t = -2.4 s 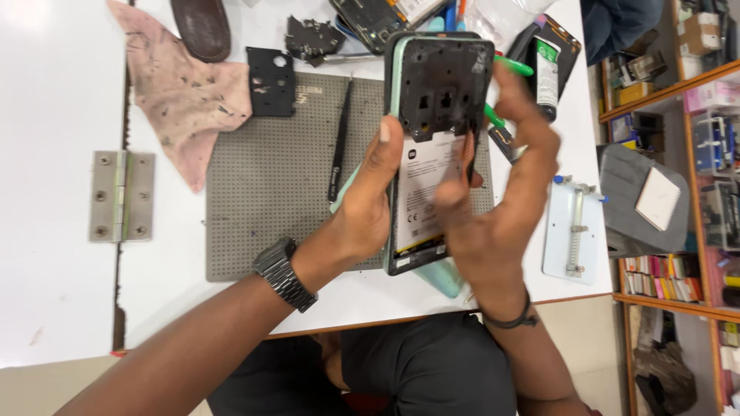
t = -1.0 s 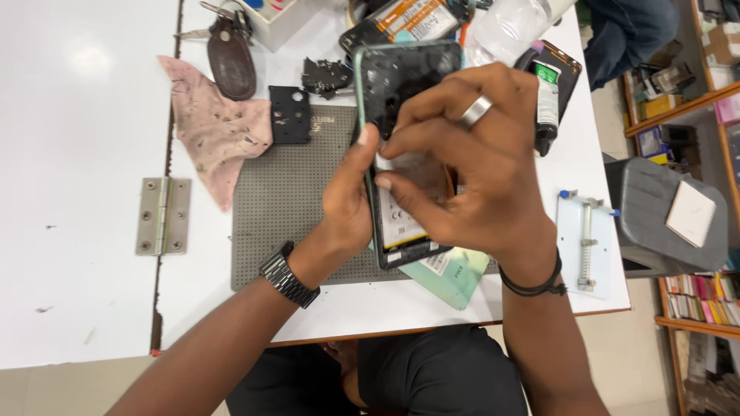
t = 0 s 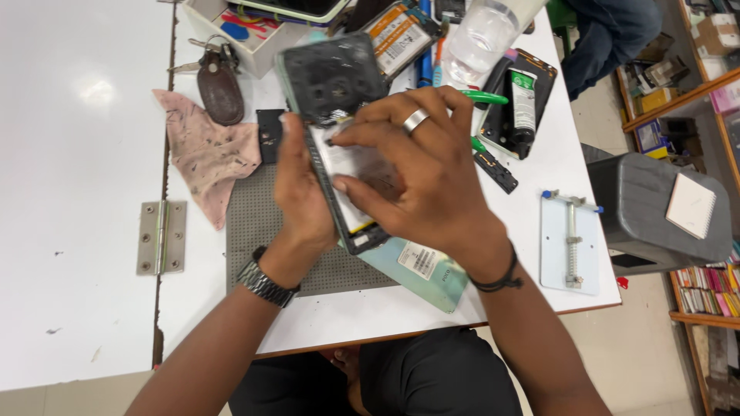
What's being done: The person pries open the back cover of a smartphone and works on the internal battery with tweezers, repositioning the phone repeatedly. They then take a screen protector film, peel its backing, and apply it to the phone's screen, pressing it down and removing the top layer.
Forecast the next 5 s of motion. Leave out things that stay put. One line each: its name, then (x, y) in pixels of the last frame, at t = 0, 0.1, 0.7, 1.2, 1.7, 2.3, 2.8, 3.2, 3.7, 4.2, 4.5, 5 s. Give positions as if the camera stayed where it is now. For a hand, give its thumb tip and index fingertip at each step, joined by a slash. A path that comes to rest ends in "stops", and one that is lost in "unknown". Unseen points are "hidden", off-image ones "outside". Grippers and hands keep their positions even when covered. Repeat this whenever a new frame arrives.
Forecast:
opened smartphone with exposed battery: (341, 144) (310, 126) (201, 98) (211, 93) (218, 88) (260, 99) (250, 96) (249, 95) (231, 91) (193, 84) (196, 86) (176, 73)
black tweezers: (434, 260) (434, 260) (434, 260) (339, 183) (486, 108) (454, 101) (505, 123) (401, 182) (391, 182) (372, 174) (362, 219) (365, 164)
left hand: (281, 121)/(345, 107) (250, 116)/(337, 93) (110, 117)/(202, 48) (99, 111)/(208, 23) (112, 102)/(217, 27) (199, 100)/(282, 48) (197, 98)/(266, 39) (196, 96)/(264, 44) (165, 94)/(241, 38) (119, 93)/(187, 20) (118, 92)/(188, 21) (113, 84)/(171, 6)
right hand: (336, 185)/(342, 139) (361, 159)/(366, 133) (357, 180)/(343, 168) (319, 212)/(345, 201) (449, 93)/(442, 75) (448, 84)/(461, 90) (442, 110)/(447, 106) (349, 194)/(354, 174) (329, 197)/(332, 175) (304, 191)/(301, 164) (289, 223)/(291, 193) (335, 156)/(309, 154)

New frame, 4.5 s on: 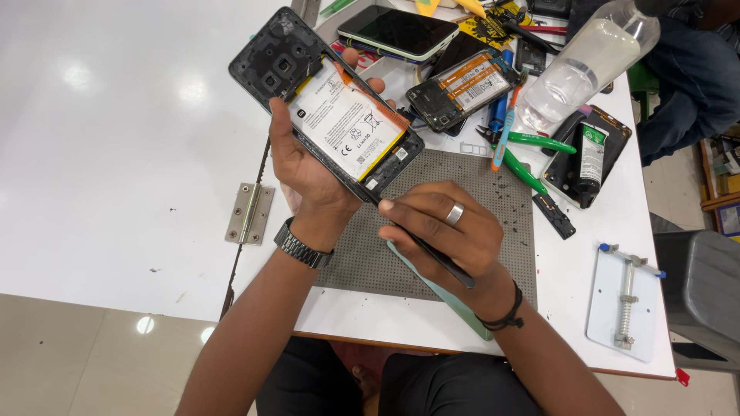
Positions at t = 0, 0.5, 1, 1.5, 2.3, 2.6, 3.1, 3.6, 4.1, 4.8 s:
opened smartphone with exposed battery: (326, 105) (316, 94) (334, 99) (332, 96) (385, 119) (385, 122) (377, 114) (420, 147) (441, 171) (462, 182)
black tweezers: (421, 242) (425, 188) (423, 222) (427, 193) (410, 190) (427, 196) (489, 172) (474, 133) (523, 123) (540, 124)
left hand: (272, 104)/(332, 55) (272, 97)/(325, 44) (286, 95)/(346, 54) (289, 99)/(352, 54) (332, 119)/(409, 86) (330, 114)/(410, 90) (319, 108)/(402, 84) (375, 142)/(430, 149) (395, 137)/(467, 154) (429, 150)/(458, 173)
right hand: (384, 229)/(393, 203) (429, 178)/(402, 173) (383, 213)/(388, 189) (419, 188)/(408, 167) (380, 200)/(387, 180) (402, 184)/(415, 160) (459, 144)/(463, 134) (413, 173)/(450, 133) (493, 127)/(500, 113) (517, 114)/(531, 127)

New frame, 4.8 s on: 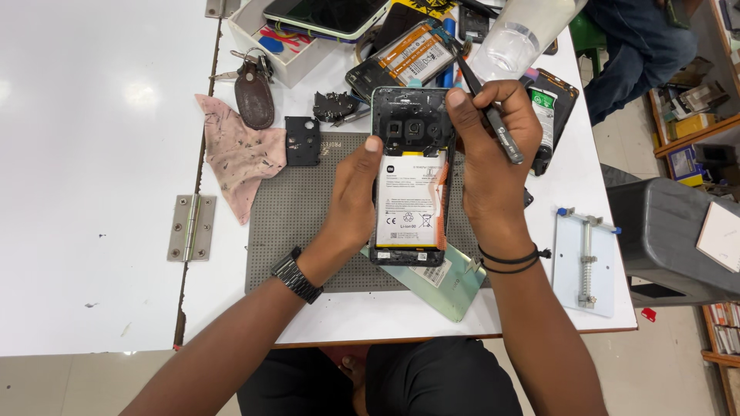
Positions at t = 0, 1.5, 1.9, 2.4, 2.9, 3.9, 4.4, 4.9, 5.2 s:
opened smartphone with exposed battery: (412, 176) (395, 178) (341, 145) (314, 133) (320, 134) (270, 122) (272, 121) (273, 122) (286, 127)
black tweezers: (484, 104) (465, 113) (453, 109) (456, 157) (455, 163) (367, 184) (389, 167) (387, 158) (360, 184)
left hand: (370, 145)/(408, 164) (358, 132)/(390, 149) (277, 111)/(325, 103) (233, 98)/(296, 85) (241, 94)/(311, 91) (177, 120)/(227, 92) (179, 121)/(226, 91) (182, 121)/(226, 91) (205, 117)/(248, 86)
right hand: (458, 95)/(475, 108) (429, 105)/(448, 112) (466, 110)/(443, 67) (444, 129)/(430, 146) (435, 152)/(426, 146) (358, 182)/(349, 161) (351, 163)/(355, 138) (351, 152)/(351, 131) (328, 186)/(335, 151)

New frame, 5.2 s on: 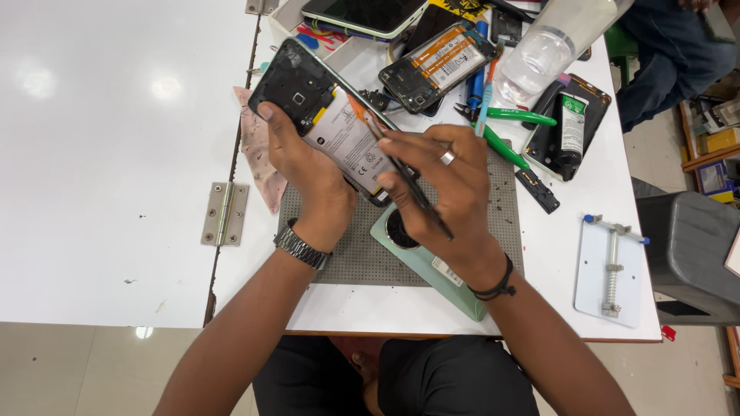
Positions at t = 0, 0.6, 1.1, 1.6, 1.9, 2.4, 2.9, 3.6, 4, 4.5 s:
opened smartphone with exposed battery: (332, 122) (328, 121) (339, 123) (349, 126) (346, 126) (345, 124) (352, 125) stops
black tweezers: (407, 179) (420, 203) (426, 186) (415, 177) (415, 181) (412, 179) (427, 168) (406, 185) (424, 202) (427, 199)
left hand: (261, 109)/(298, 82) (250, 109)/(288, 84) (267, 107)/(314, 91) (285, 108)/(330, 109) (284, 106)/(328, 98) (285, 101)/(331, 96) (296, 95)/(338, 95) (294, 96)/(336, 102) stops
right hand: (376, 179)/(386, 145) (397, 185)/(392, 169) (403, 168)/(401, 151) (396, 162)/(392, 141) (391, 163)/(386, 140) (392, 174)/(380, 146) (402, 154)/(403, 136) (390, 169)/(374, 150) (396, 171)/(385, 169) (400, 170)/(387, 166)

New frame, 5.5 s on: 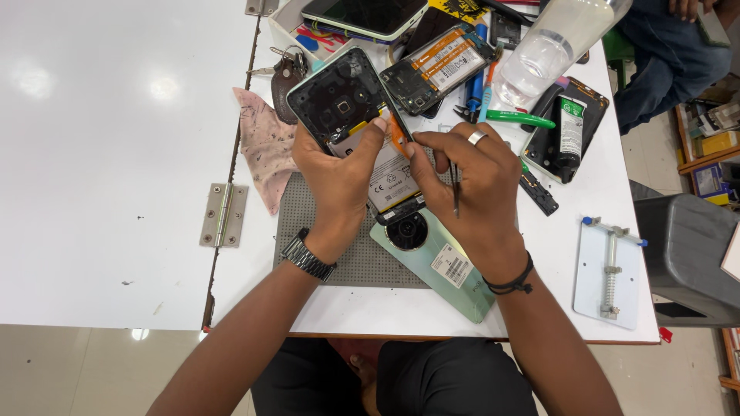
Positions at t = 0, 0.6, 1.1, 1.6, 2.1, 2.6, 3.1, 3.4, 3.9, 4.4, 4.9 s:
opened smartphone with exposed battery: (362, 136) (374, 139) (380, 142) (391, 146) (396, 155) (396, 154) (401, 164) (400, 161) (395, 163) (396, 185) (406, 207)
black tweezers: (454, 179) (471, 169) (461, 165) (472, 162) (465, 162) (493, 172) (488, 176) (497, 184) hidden hidden hidden
left hand: (379, 121)/(359, 109) (390, 127)/(367, 114) (400, 130)/(372, 114) (410, 137)/(383, 116) (419, 147)/(395, 123) (408, 144)/(391, 124) (413, 164)/(398, 132) (418, 171)/(398, 140) (417, 179)/(392, 133) (430, 175)/(398, 141) (439, 196)/(412, 163)
right hand: (413, 151)/(416, 138) (420, 153)/(436, 152) (421, 158)/(430, 166) (426, 144)/(440, 141) (430, 151)/(442, 157) (445, 156)/(434, 151) (419, 165)/(446, 128) (431, 166)/(452, 132) (433, 161)/(457, 129) (430, 165)/(449, 135) (434, 177)/(456, 146)

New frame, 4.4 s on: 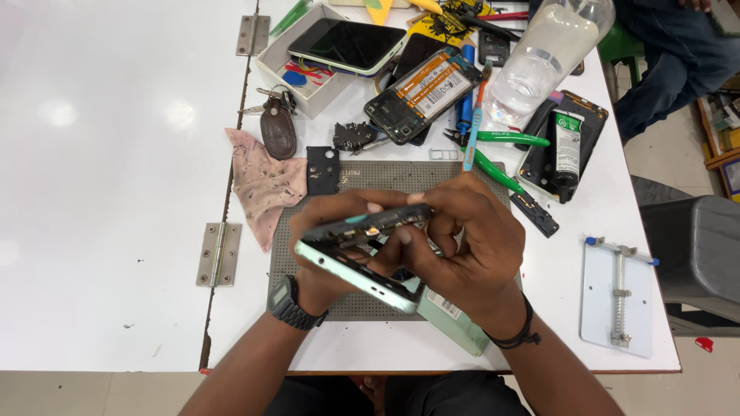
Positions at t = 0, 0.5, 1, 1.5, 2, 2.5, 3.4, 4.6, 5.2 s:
opened smartphone with exposed battery: (368, 248) (377, 277) (379, 289) (380, 285) (375, 273) (364, 261) (347, 270) (406, 294) (414, 294)
black tweezers: hidden hidden hidden hidden hidden hidden (426, 211) (393, 215) (393, 215)
left hand: (405, 234)/(367, 203) (413, 260)/(376, 235) (408, 274)/(374, 246) (413, 268)/(382, 237) (406, 248)/(377, 229) (407, 236)/(371, 215) (351, 251)/(359, 231) (413, 284)/(405, 262) (418, 288)/(407, 266)
right hand: (405, 224)/(420, 196) (409, 237)/(426, 209) (407, 245)/(425, 222) (413, 253)/(419, 225) (423, 242)/(429, 203) (432, 273)/(423, 245) (455, 235)/(456, 214) (409, 290)/(425, 257) (405, 292)/(423, 262)

